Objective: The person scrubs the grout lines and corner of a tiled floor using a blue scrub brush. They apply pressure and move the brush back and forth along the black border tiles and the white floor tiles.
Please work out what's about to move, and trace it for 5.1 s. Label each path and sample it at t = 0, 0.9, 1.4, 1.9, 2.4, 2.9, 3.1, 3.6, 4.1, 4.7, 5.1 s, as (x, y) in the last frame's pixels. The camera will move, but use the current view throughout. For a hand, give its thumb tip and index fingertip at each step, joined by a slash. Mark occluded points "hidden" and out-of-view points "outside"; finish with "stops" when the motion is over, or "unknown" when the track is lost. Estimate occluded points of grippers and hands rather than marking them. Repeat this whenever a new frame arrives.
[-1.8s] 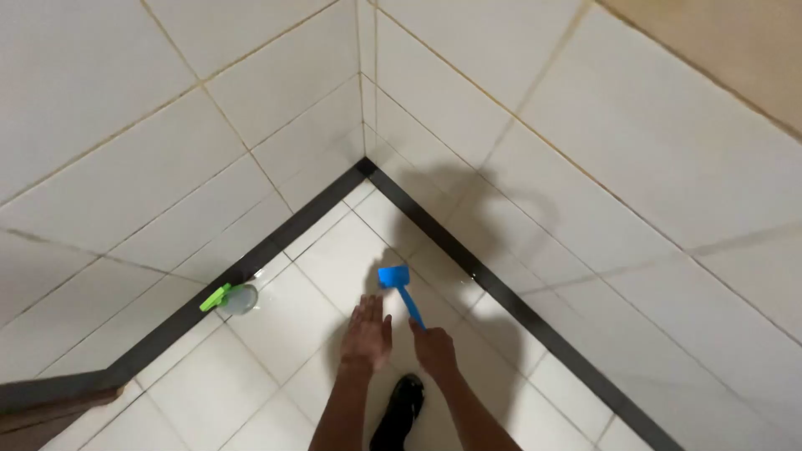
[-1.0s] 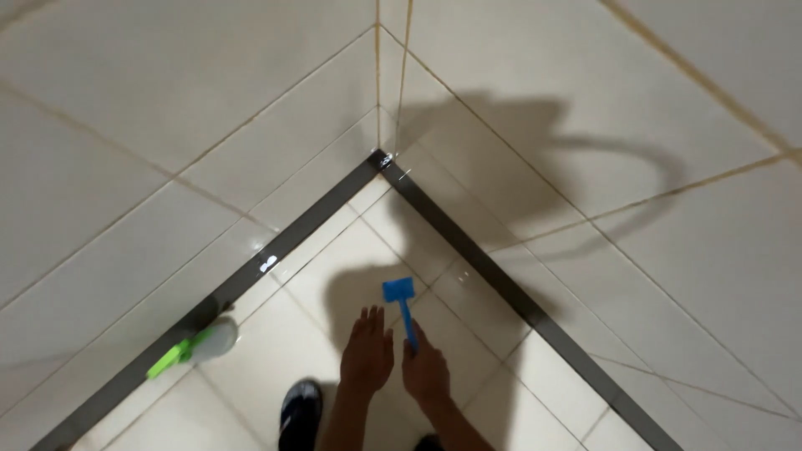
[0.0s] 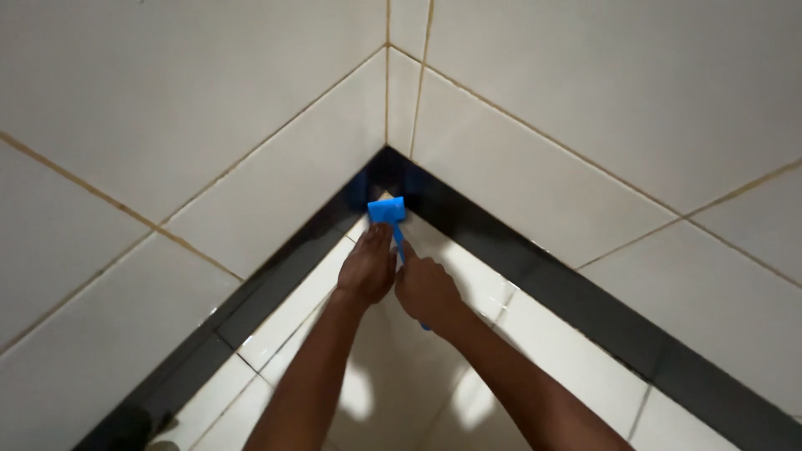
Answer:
blue scrub brush: (388, 213) (398, 227) (400, 206) (399, 202) (401, 200) (395, 221) (393, 212) (407, 202) (410, 207) (405, 206) (410, 228)
left hand: (396, 257)/(389, 230) (401, 256)/(407, 232) (406, 241)/(410, 218) (407, 236)/(408, 212) (411, 235)/(414, 213) (403, 254)/(408, 234) (402, 247)/(404, 223) (415, 240)/(419, 222) (422, 250)/(425, 230) (412, 250)/(415, 236) (421, 261)/(427, 247)
right hand: (408, 283)/(417, 248) (410, 275)/(416, 241) (415, 260)/(419, 229) (414, 257)/(420, 224) (415, 266)/(421, 230) (410, 289)/(413, 253) (407, 267)/(412, 235) (425, 260)/(430, 234) (430, 264)/(434, 235) (421, 266)/(427, 235) (426, 279)/(429, 257)

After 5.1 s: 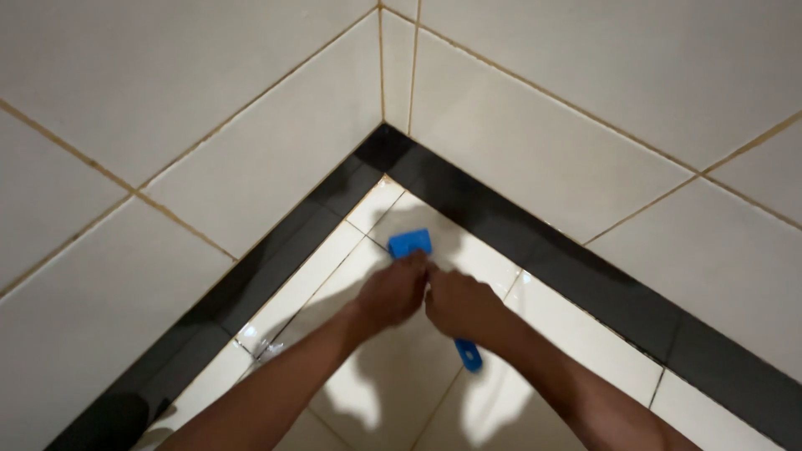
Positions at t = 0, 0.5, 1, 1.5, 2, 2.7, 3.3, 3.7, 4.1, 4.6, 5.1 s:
blue scrub brush: (410, 244) (404, 256) (409, 259) (420, 260) (418, 255) (415, 248) (415, 239) (415, 253) stops
left hand: (422, 279)/(428, 265) (414, 286)/(417, 271) (417, 294)/(419, 276) (429, 294)/(432, 280) (427, 289)/(434, 281) (423, 283)/(425, 265) (423, 272)/(427, 260) (424, 283)/(426, 272) (415, 291)/(414, 284) (422, 288)/(422, 280) (425, 279)/(425, 273)
right hand: (428, 296)/(430, 274) (426, 306)/(427, 283) (430, 310)/(430, 284) (442, 312)/(443, 285) (440, 306)/(442, 288) (438, 297)/(436, 274) (440, 283)/(437, 270) (440, 296)/(441, 287) (434, 293)/(434, 286) (439, 291)/(440, 283) (443, 282)/(447, 277)

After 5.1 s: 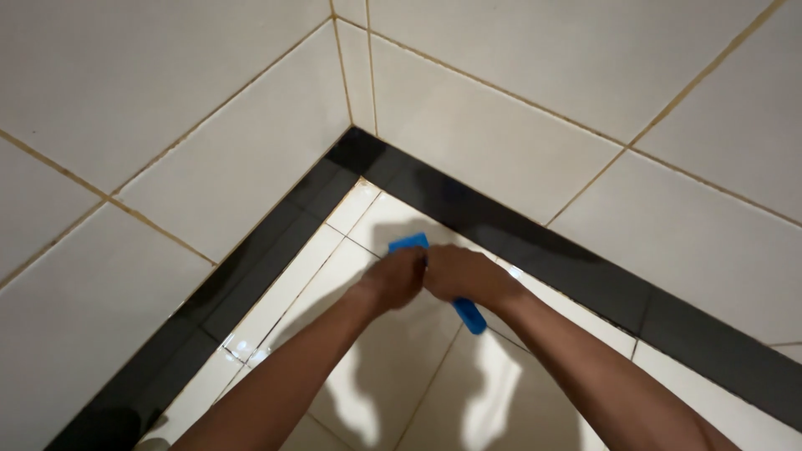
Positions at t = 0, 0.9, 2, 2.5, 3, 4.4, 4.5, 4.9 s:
blue scrub brush: (409, 242) (412, 237) (412, 243) (422, 255) (435, 265) (440, 279) (444, 269) (449, 278)
left hand: (418, 272)/(418, 266) (419, 269)/(423, 259) (408, 284)/(402, 267) (429, 286)/(432, 283) (444, 295)/(453, 283) (447, 312)/(448, 307) (450, 304)/(450, 295) (459, 316)/(452, 316)
right hand: (434, 274)/(438, 269) (438, 272)/(442, 267) (434, 288)/(429, 266) (444, 304)/(441, 293) (463, 305)/(461, 303) (464, 330)/(458, 305) (466, 330)/(466, 304) (473, 342)/(470, 305)

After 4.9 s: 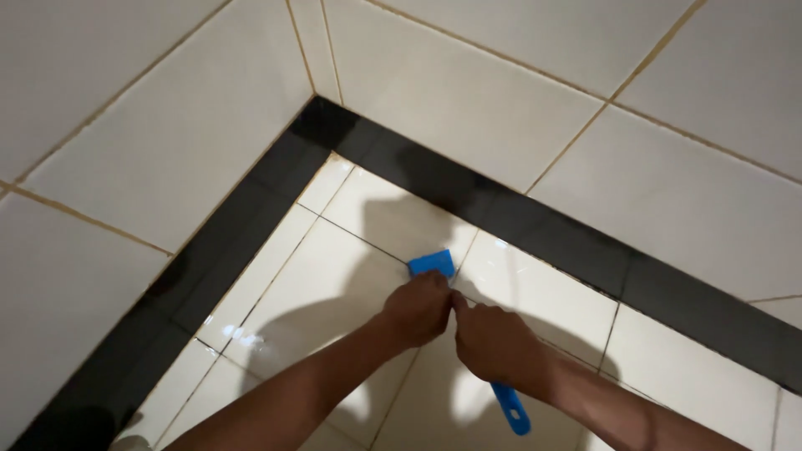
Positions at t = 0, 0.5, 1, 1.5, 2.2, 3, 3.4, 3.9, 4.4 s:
blue scrub brush: (432, 264) (439, 269) (443, 266) (446, 272) (451, 251) (449, 293) (465, 280) (461, 267) (431, 252)
left hand: (445, 303)/(439, 302) (448, 299)/(455, 286) (452, 305)/(459, 284) (456, 310)/(459, 293) (470, 307)/(470, 278) (462, 338)/(468, 320) (479, 334)/(476, 302) (475, 322)/(472, 292) (450, 303)/(447, 282)
right hand: (460, 328)/(455, 291) (459, 323)/(463, 306) (463, 326)/(463, 292) (468, 335)/(469, 300) (478, 318)/(479, 283) (475, 363)/(475, 322) (490, 340)/(487, 308) (486, 329)/(483, 300) (455, 315)/(452, 278)

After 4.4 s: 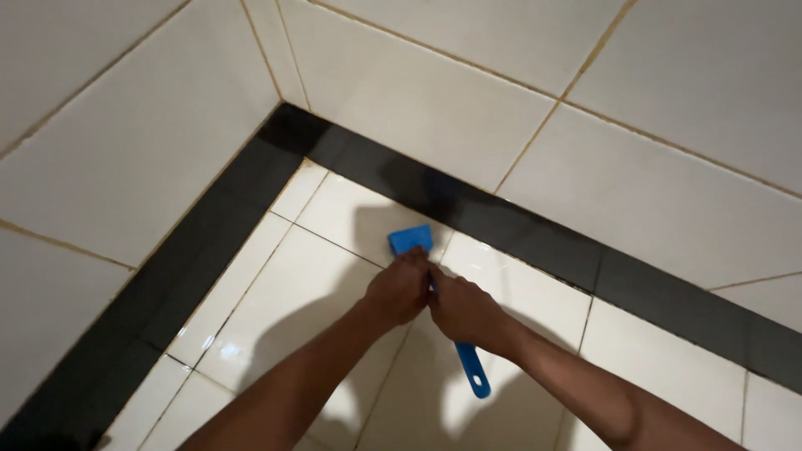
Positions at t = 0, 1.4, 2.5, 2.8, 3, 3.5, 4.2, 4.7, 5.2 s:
blue scrub brush: (411, 241) (349, 200) (354, 204) (392, 246) (389, 222) (413, 237) (379, 213) (380, 216) (355, 235)
left hand: (431, 290)/(428, 270) (363, 239)/(367, 222) (365, 241)/(367, 222) (406, 285)/(414, 266) (401, 256)/(408, 245) (427, 271)/(428, 257) (392, 250)/(399, 232) (391, 251)/(398, 234) (372, 282)/(371, 249)
right hand: (435, 302)/(432, 266) (361, 246)/(364, 228) (375, 257)/(374, 231) (420, 298)/(413, 267) (417, 279)/(412, 254) (441, 293)/(438, 266) (406, 268)/(399, 237) (402, 271)/(399, 243) (375, 301)/(377, 261)

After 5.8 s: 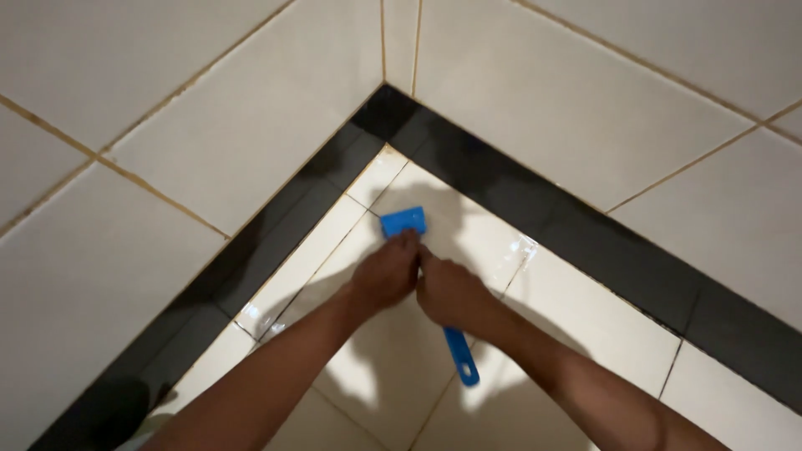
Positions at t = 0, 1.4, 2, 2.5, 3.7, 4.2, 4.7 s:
blue scrub brush: (403, 223) (412, 242) (400, 241) (401, 242) (389, 216) (397, 242) (407, 245)
left hand: (416, 268)/(422, 242) (427, 285)/(430, 273) (418, 282)/(418, 265) (418, 277)/(415, 257) (398, 259)/(396, 256) (411, 279)/(405, 272) (415, 284)/(410, 279)
right hand: (421, 291)/(424, 252) (433, 300)/(435, 266) (429, 307)/(431, 269) (426, 300)/(426, 262) (418, 280)/(423, 268) (431, 305)/(428, 271) (437, 305)/(435, 276)

